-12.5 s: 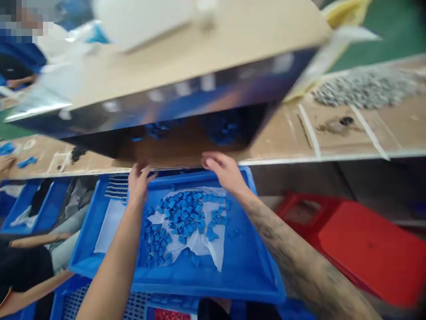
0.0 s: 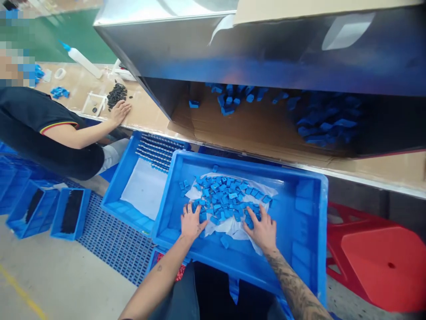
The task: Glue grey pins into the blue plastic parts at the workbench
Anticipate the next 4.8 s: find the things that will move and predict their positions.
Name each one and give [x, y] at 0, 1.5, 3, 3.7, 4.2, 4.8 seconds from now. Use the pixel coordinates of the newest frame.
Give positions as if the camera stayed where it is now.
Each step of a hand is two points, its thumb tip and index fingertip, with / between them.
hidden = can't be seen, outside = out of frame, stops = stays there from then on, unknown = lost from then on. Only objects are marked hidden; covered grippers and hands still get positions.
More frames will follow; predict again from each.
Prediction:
handful of blue plastic parts: [196, 210] [188, 189] hidden hidden hidden hidden
handful of blue plastic parts: [253, 213] [247, 84] hidden hidden hidden hidden
handful of blue plastic parts: [191, 230] [191, 230] [191, 230] [200, 228] [200, 226] hidden
left hand: [206, 220]/[200, 206] [185, 182]/[188, 177] [190, 235]/[188, 226] [195, 222]/[193, 223] [191, 215]/[193, 217] [187, 228]/[190, 223]
right hand: [246, 220]/[248, 208] [251, 85]/[245, 88] [211, 237]/[211, 227] [202, 230]/[205, 225] [205, 222]/[203, 222] [250, 242]/[251, 223]

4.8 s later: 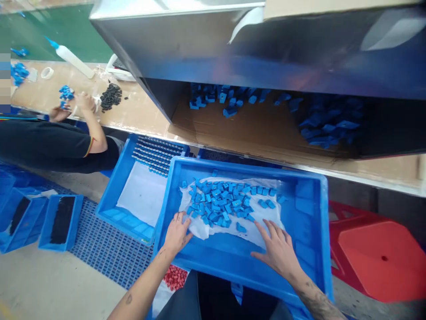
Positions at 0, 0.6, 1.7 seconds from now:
white cloth sheet: [234, 218] [229, 212] [232, 232]
left hand: [189, 234]/[191, 229] [192, 198]/[189, 196] [193, 206]/[187, 215]
right hand: [254, 245]/[253, 225] [261, 195]/[256, 195] [249, 218]/[258, 227]

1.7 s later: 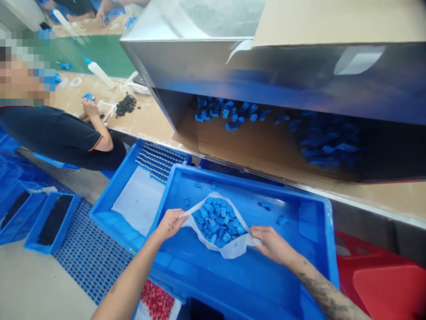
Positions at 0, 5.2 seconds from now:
white cloth sheet: [223, 238] [200, 216]
pile of blue plastic parts: [217, 220] [242, 121]
left hand: [190, 215]/[182, 225] [197, 209]/[208, 211]

